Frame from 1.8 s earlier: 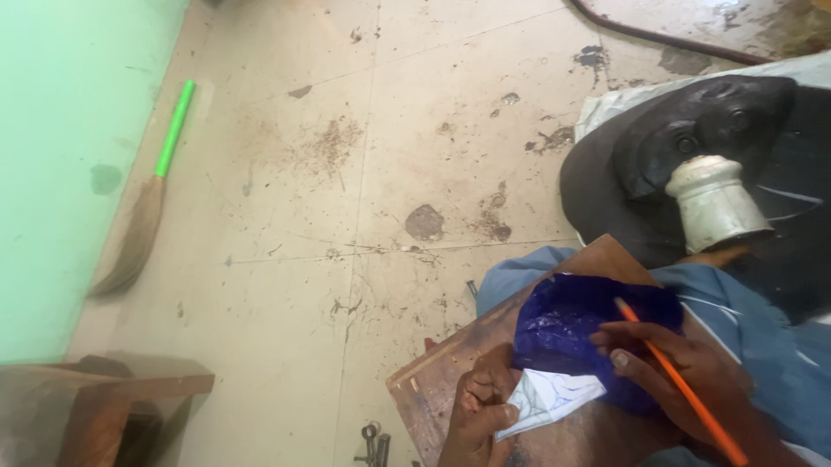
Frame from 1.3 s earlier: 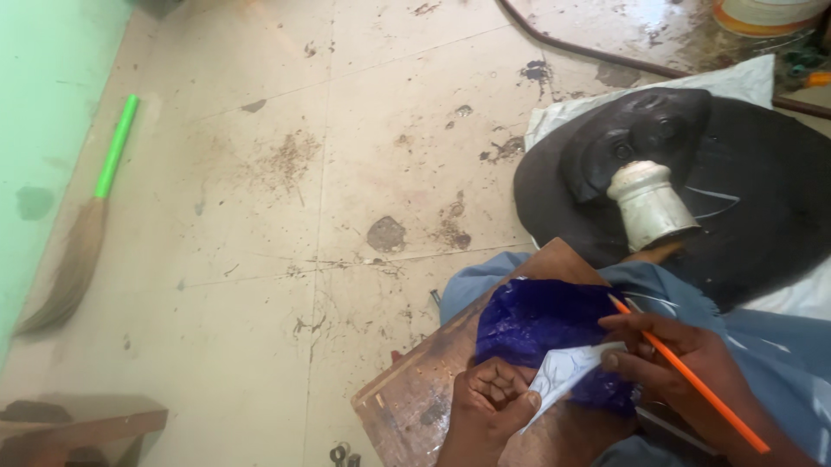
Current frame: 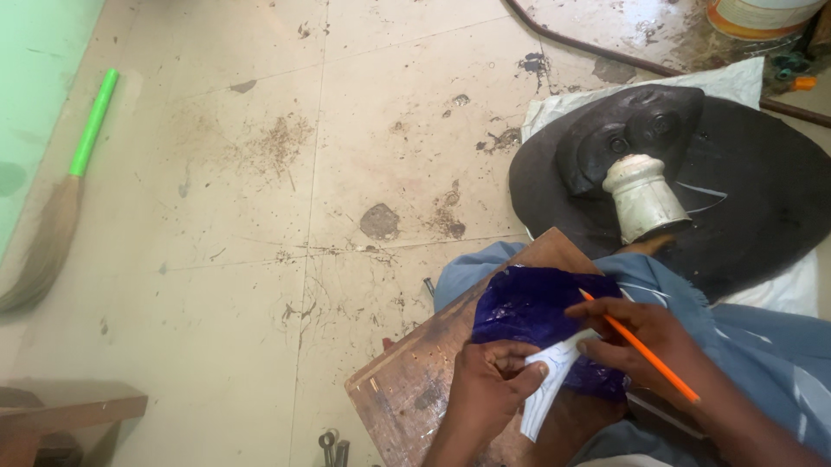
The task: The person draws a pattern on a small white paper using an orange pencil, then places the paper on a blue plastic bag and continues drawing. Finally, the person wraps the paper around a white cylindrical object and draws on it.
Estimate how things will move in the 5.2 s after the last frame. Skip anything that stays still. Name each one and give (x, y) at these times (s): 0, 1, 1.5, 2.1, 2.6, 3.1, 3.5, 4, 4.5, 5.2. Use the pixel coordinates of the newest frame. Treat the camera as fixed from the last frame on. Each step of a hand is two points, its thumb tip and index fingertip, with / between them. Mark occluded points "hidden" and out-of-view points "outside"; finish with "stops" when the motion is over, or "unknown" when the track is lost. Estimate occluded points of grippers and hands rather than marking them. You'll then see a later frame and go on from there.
orange pencil: (640, 346) (664, 362) (720, 365) (793, 368) (683, 359) (643, 331) (635, 331) stops
small white patterned paper: (551, 372) (513, 359) (543, 359) (559, 347) (543, 327) (540, 329) stops
dark blue plastic-like sheet: (545, 322) (567, 290) (786, 264) (745, 283) (739, 292) stops
left hand: (543, 366)/(538, 354) (499, 358)/(500, 337) (522, 349)/(529, 336) (540, 317)/(554, 314) (563, 382)/(568, 354) (560, 395)/(563, 368) stops
right hand: (578, 343)/(573, 317) (644, 349)/(631, 316) (738, 347)/(743, 319) (745, 330)/(752, 303) (614, 349)/(603, 333) (576, 338)/(575, 329) stops

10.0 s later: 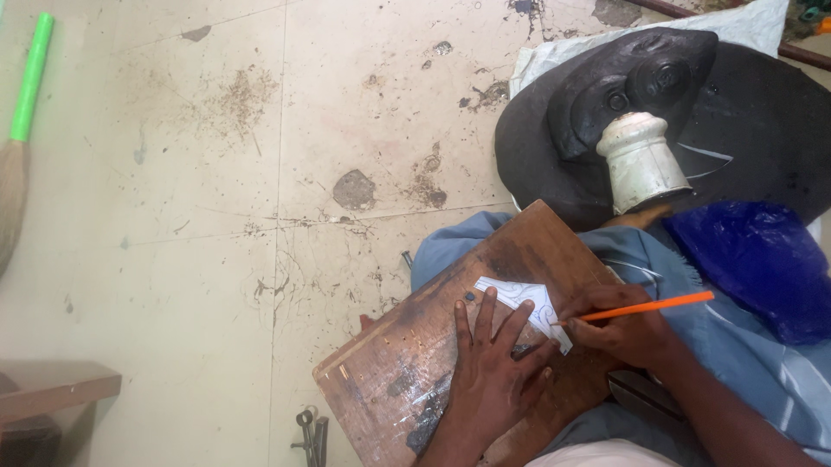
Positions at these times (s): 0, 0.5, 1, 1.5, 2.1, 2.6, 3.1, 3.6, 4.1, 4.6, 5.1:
orange pencil: (634, 309) (644, 303) (611, 338) (613, 320) (627, 340) (624, 311) (707, 321) (636, 313) (626, 317) (630, 310) (635, 309)
small white patterned paper: (528, 305) (529, 305) (551, 313) (552, 312) (542, 316) (556, 324) (552, 313) (534, 331) stops
left hand: (548, 375)/(552, 347) (546, 379)/(555, 349) (523, 320)/(524, 272) (518, 357)/(509, 343) (519, 344)/(512, 264) (566, 363)/(524, 288) (579, 363)/(562, 310) (549, 374)/(537, 334) (546, 372)/(531, 338) stops
right hand: (570, 327)/(564, 317) (585, 325)/(577, 319) (585, 330)/(592, 289) (607, 317)/(600, 299) (586, 317)/(594, 284) (582, 287)/(573, 266) (645, 293)/(622, 284) (571, 318)/(570, 305) (566, 321)/(564, 311) (566, 315)/(566, 304) (568, 312)/(567, 302)

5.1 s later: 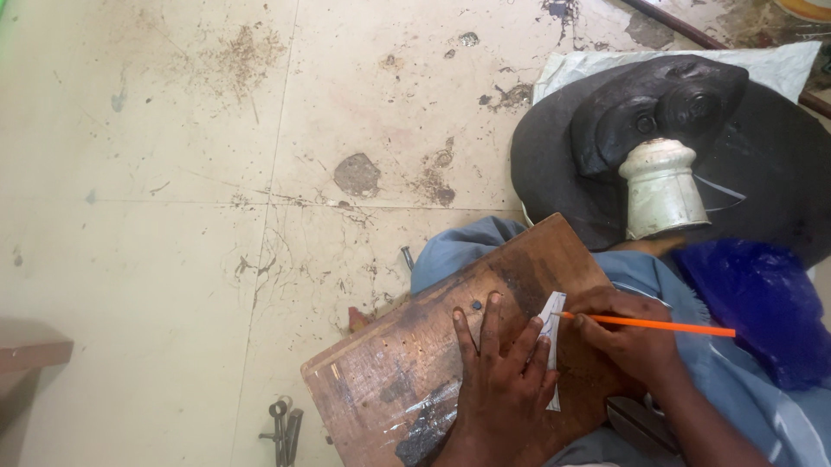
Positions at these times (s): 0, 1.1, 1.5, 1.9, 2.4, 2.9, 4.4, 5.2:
right hand: (578, 319)/(576, 309) (582, 316)/(576, 305) (588, 306)/(583, 297) (587, 307)/(583, 297) (593, 321)/(589, 311) (584, 335)/(581, 325) (588, 311)/(586, 302) (586, 314)/(582, 303)

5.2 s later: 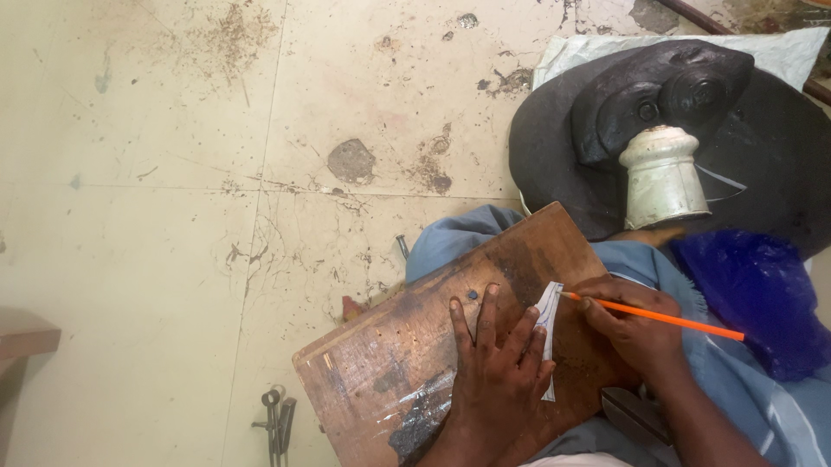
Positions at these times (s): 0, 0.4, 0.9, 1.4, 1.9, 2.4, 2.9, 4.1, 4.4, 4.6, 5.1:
orange pencil: (652, 315) (661, 309) (656, 315) (624, 357) (620, 346) (626, 327) (770, 219) (724, 241) (713, 245) (713, 247) (687, 239)
small white patterned paper: (545, 328) (546, 329) (548, 340) (549, 316) (557, 322) (560, 327) (668, 212) (649, 214) (650, 206) (657, 199) (667, 199)
left hand: (553, 367)/(537, 333) (552, 367)/(538, 331) (512, 342)/(490, 296) (537, 359)/(509, 298) (521, 341)/(511, 318) (524, 348)/(526, 336) (616, 227)/(615, 193) (609, 229)/(602, 219) (605, 224)/(595, 205) (602, 219)/(599, 188) (620, 219)/(617, 188)
right hand: (585, 302)/(581, 291) (597, 294)/(594, 288) (609, 277)/(592, 262) (590, 337)/(586, 303) (589, 333)/(589, 298) (583, 323)/(581, 288) (714, 205)/(721, 181) (680, 223)/(679, 212) (684, 221)/(684, 208) (664, 231)/(692, 207) (629, 226)/(708, 200)

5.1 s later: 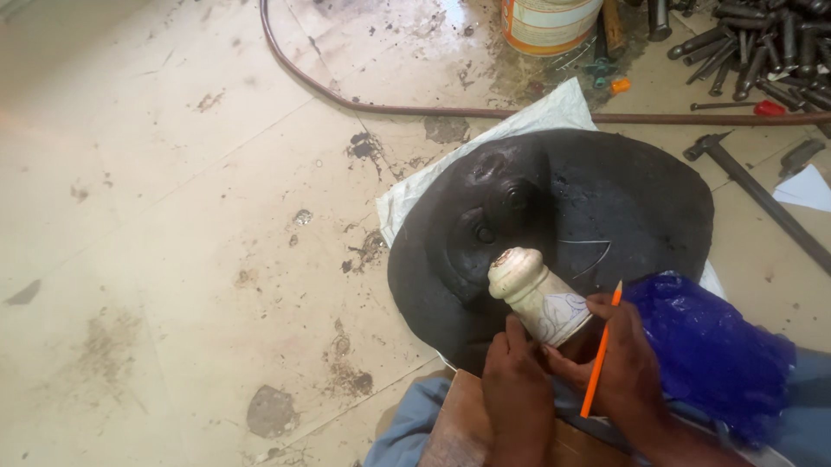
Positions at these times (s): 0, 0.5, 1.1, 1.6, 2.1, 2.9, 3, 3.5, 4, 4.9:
orange pencil: (601, 349) (602, 350) (602, 345) (604, 345) (608, 341) (648, 313) (645, 305) (630, 299) stops
small white patterned paper: (562, 317) (566, 315) (568, 308) (569, 307) (571, 306) (550, 326) stops
left hand: (536, 347)/(515, 316) (528, 341)/(513, 314) (575, 357)/(581, 317) (580, 359)/(580, 314) (572, 363)/(585, 314) (559, 361)/(579, 324) (559, 361)/(576, 323) (570, 358)/(575, 328) (567, 360)/(576, 329) (572, 355)/(578, 327)
right hand: (547, 352)/(596, 303) (550, 348)/(599, 303) (559, 349)/(603, 304) (564, 348)/(604, 305) (568, 352)/(604, 298) (580, 318)/(565, 306) (576, 312)/(568, 301) (571, 311)/(566, 297) (571, 314)/(568, 298) (573, 308)/(567, 292)

